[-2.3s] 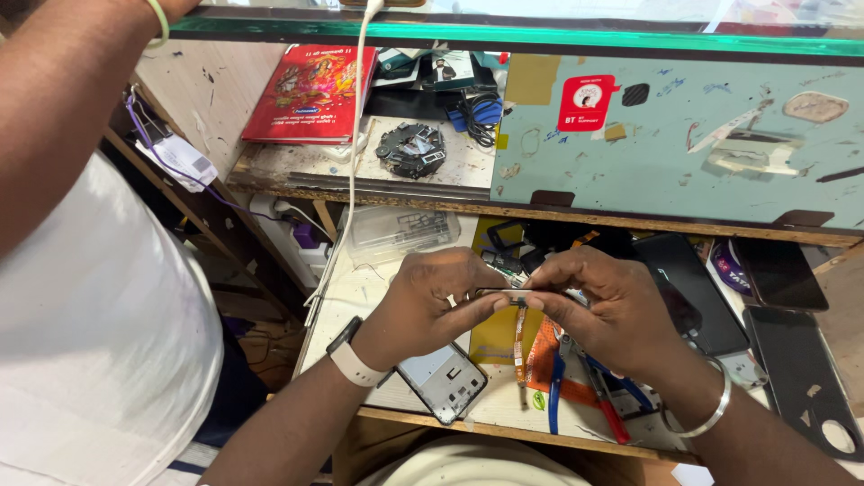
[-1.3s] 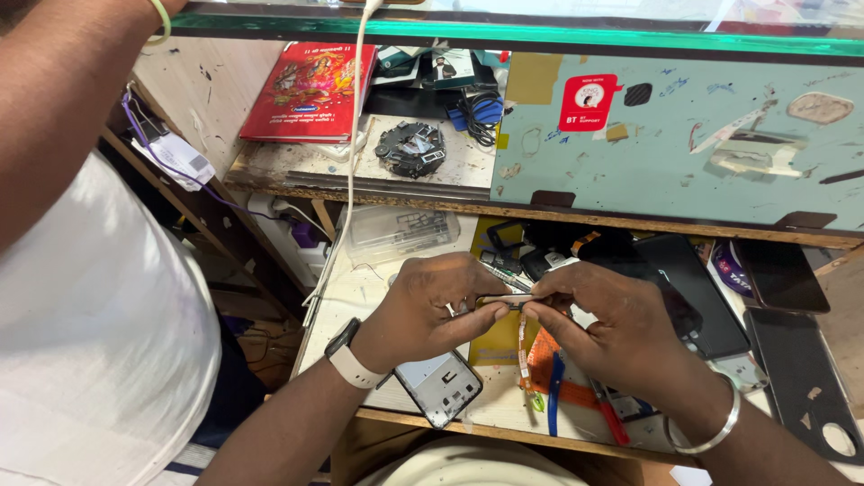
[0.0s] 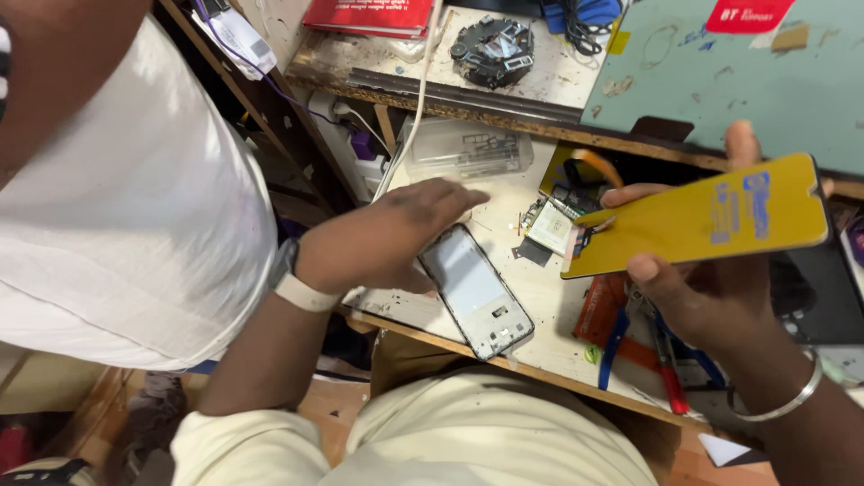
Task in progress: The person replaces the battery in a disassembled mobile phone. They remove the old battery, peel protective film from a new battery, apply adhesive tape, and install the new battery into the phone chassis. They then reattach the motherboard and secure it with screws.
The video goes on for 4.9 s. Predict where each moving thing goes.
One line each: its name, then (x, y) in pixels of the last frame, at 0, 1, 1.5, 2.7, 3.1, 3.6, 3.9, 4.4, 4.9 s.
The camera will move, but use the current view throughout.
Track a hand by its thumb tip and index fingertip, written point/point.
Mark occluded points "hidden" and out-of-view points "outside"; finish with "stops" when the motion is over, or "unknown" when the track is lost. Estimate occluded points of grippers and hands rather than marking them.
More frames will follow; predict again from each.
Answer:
phone display panel with yellow backing: (702, 219) (634, 218) (624, 218) (537, 248) (536, 249) (531, 248) (532, 246) (547, 231) (546, 230)
phone chassis with motherboard: (474, 290) (501, 239) (496, 236) (528, 247) (533, 252) (528, 252) (530, 249) (545, 234) (546, 233)
left hand: (435, 282)/(486, 192) (475, 286)/(479, 175) (465, 275)/(461, 172) (504, 288)/(512, 175) (501, 294)/(512, 179) (500, 294)/(509, 181) (500, 293)/(499, 166) (492, 231)/(508, 214) (489, 219)/(499, 212)
right hand: (630, 257)/(739, 129) (597, 283)/(622, 193) (589, 285)/(620, 190) (532, 312)/(553, 225) (533, 312)/(550, 228) (530, 311)/(544, 230) (530, 303)/(547, 222) (540, 281)/(563, 209) (547, 283)/(597, 187)

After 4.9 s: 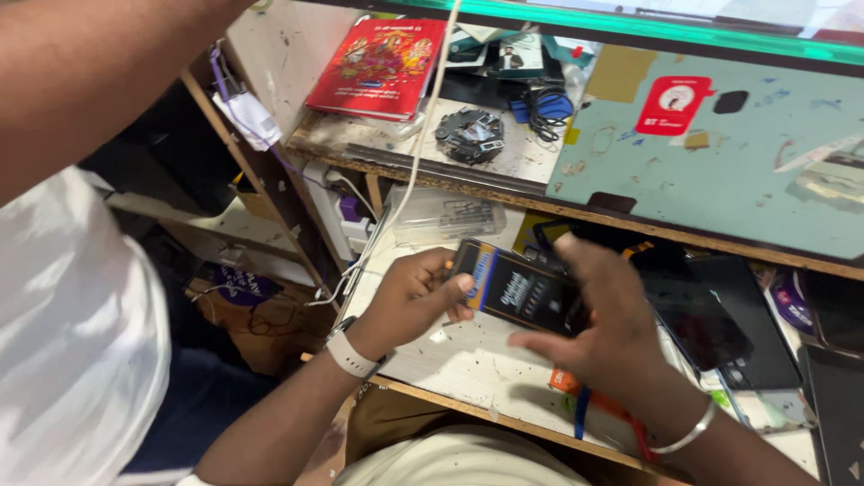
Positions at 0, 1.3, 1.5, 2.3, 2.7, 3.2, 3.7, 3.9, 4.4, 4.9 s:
phone display panel with yellow backing: (520, 289) (511, 270) (509, 275) (512, 275) (514, 282) (515, 285) hidden hidden hidden hidden
phone chassis with motherboard: (520, 292) (511, 273) (509, 278) (512, 277) (514, 280) (515, 281) (508, 270) (509, 265) (540, 293) (533, 321)
left hand: (468, 279)/(476, 273) (462, 275)/(464, 265) (464, 283)/(464, 270) (469, 279)/(458, 270) (465, 283)/(446, 268) (467, 288)/(444, 271) (454, 253)/(473, 266) (490, 271)/(500, 262) (540, 271)/(553, 271) (543, 294)/(544, 300)
right hand: (523, 338)/(562, 252) (545, 297)/(553, 279) (548, 298)/(554, 268) (544, 299)/(576, 272) (555, 301)/(574, 280) (555, 301)/(575, 280) (555, 323)/(559, 311) (534, 329)/(532, 317) (572, 286)/(592, 261) (555, 299)/(556, 283)

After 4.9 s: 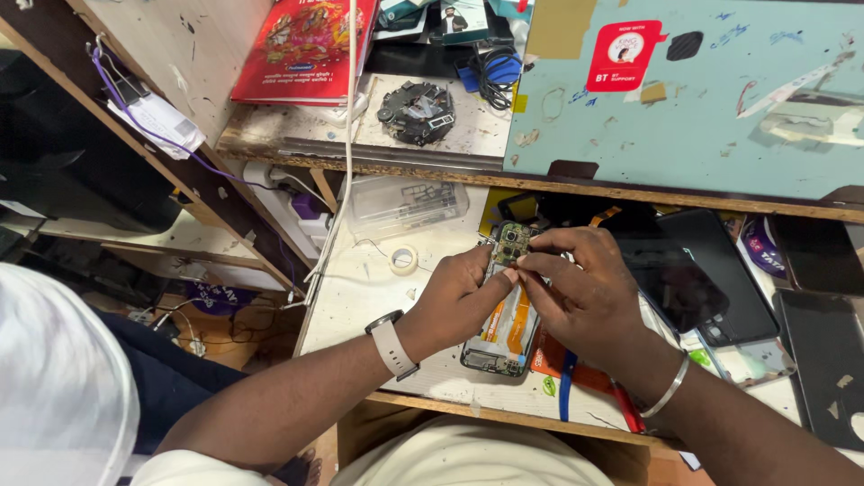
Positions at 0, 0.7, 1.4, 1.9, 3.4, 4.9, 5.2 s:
left hand: (513, 273)/(515, 278) (519, 297)/(519, 277) (518, 282)/(499, 290) (517, 277)/(501, 288) (514, 275)/(501, 284) (515, 280)/(495, 289) (511, 283)/(490, 291)

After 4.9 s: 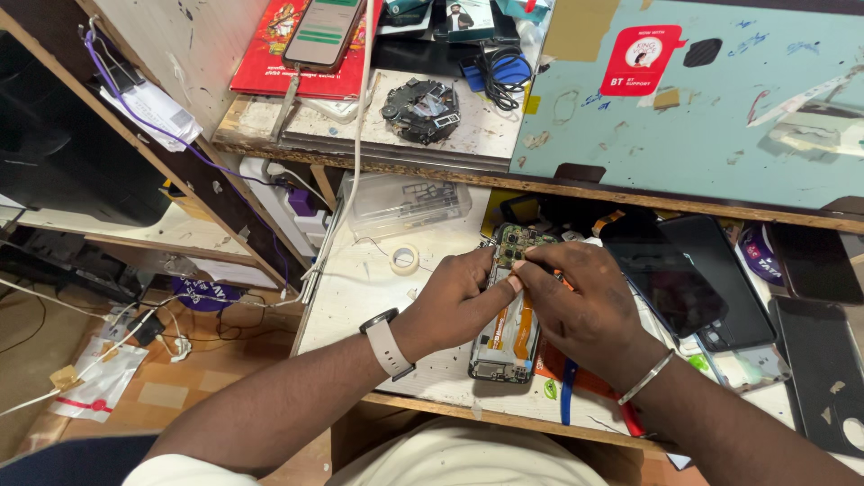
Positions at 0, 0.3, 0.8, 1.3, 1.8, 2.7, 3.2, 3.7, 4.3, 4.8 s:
phone chassis with motherboard: (510, 305) (506, 309) (512, 308) (514, 314) (512, 312) (505, 306) (503, 307) (505, 272) (439, 228) (450, 234)
left hand: (518, 283)/(497, 292) (513, 286)/(491, 294) (520, 288)/(521, 288) (524, 288)/(504, 298) (514, 293)/(487, 303) (508, 282)/(496, 285) (510, 281)/(494, 285) (494, 268)/(501, 252) (430, 210)/(439, 198) (440, 218)/(448, 203)
right hand: (532, 294)/(520, 268) (528, 297)/(514, 272) (533, 277)/(532, 230) (524, 288)/(531, 256) (523, 287)/(532, 255) (519, 283)/(520, 242) (524, 281)/(526, 244) (531, 275)/(538, 224) (549, 277)/(556, 265) (521, 298)/(548, 275)

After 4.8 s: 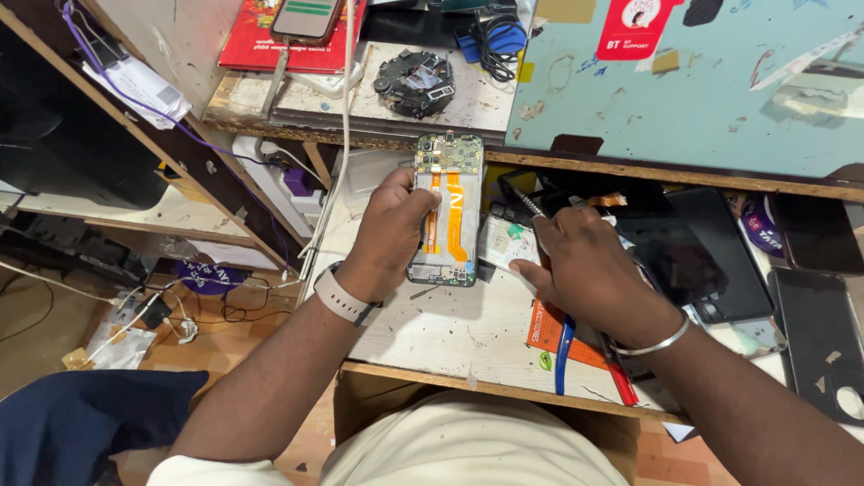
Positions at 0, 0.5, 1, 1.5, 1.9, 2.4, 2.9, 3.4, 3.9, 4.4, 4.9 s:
phone chassis with motherboard: (445, 211) (453, 207) (457, 206) (496, 230) (494, 227) (495, 226) (490, 224) (491, 227) (509, 254) (516, 268) (503, 268)
white phone battery with green tab: (512, 246) (515, 279) (549, 218) (506, 234) (500, 240) (500, 238) (494, 235) (494, 240) (510, 269) (516, 284) (501, 285)
left hand: (435, 194)/(443, 179) (440, 195)/(443, 175) (442, 194)/(444, 172) (472, 234)/(480, 197) (484, 233)/(483, 200) (486, 231)/(484, 204) (479, 225)/(481, 193) (485, 234)/(488, 193) (505, 261)/(512, 225) (513, 278)/(510, 240) (499, 238)/(511, 234)
right hand: (518, 274)/(545, 250) (511, 281)/(528, 262) (587, 220)/(577, 215) (533, 247)/(535, 237) (525, 254)/(526, 238) (523, 252)/(527, 239) (523, 258)/(519, 254) (515, 267)/(515, 261) (533, 234)/(523, 226) (535, 240)/(526, 241) (523, 246)/(516, 244)

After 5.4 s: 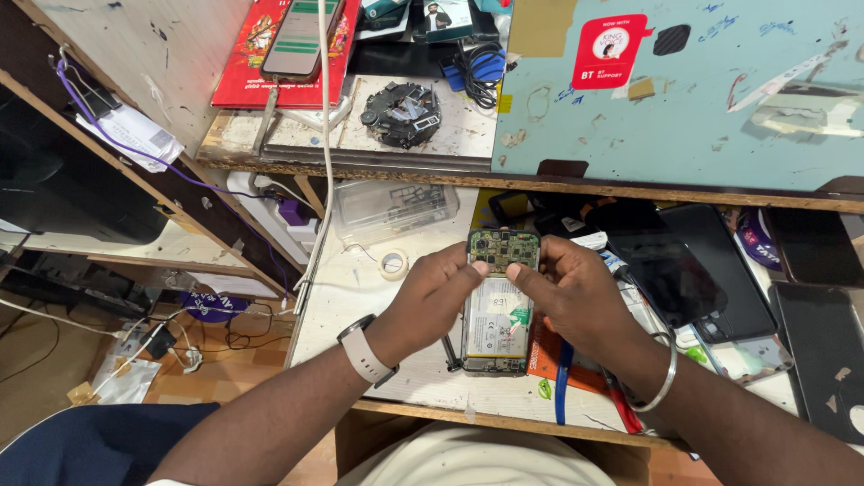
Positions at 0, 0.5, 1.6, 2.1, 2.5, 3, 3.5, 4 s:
phone chassis with motherboard: (498, 301) (501, 312) (503, 326) (418, 275) (406, 269) (441, 338) stops
white phone battery with green tab: (497, 320) (499, 334) (501, 342) (415, 287) (402, 282) (431, 347) stops
metal precision screwdriver: (448, 350) (448, 350) (448, 350) (448, 350) (428, 321) (542, 274) (529, 277) (527, 277)
left hand: (481, 264)/(502, 268) (487, 275)/(498, 289) (480, 266)/(491, 255) (418, 219)/(418, 189) (412, 216)/(415, 188) (468, 295)/(486, 288) (471, 294)/(483, 278) (473, 292)/(486, 277)
right hand: (511, 272)/(503, 266) (529, 253)/(516, 263) (523, 261)/(517, 275) (497, 340)/(462, 321) (462, 374)/(451, 358) (548, 276)/(554, 246) (536, 281)/(539, 262) (533, 287)/(533, 267)

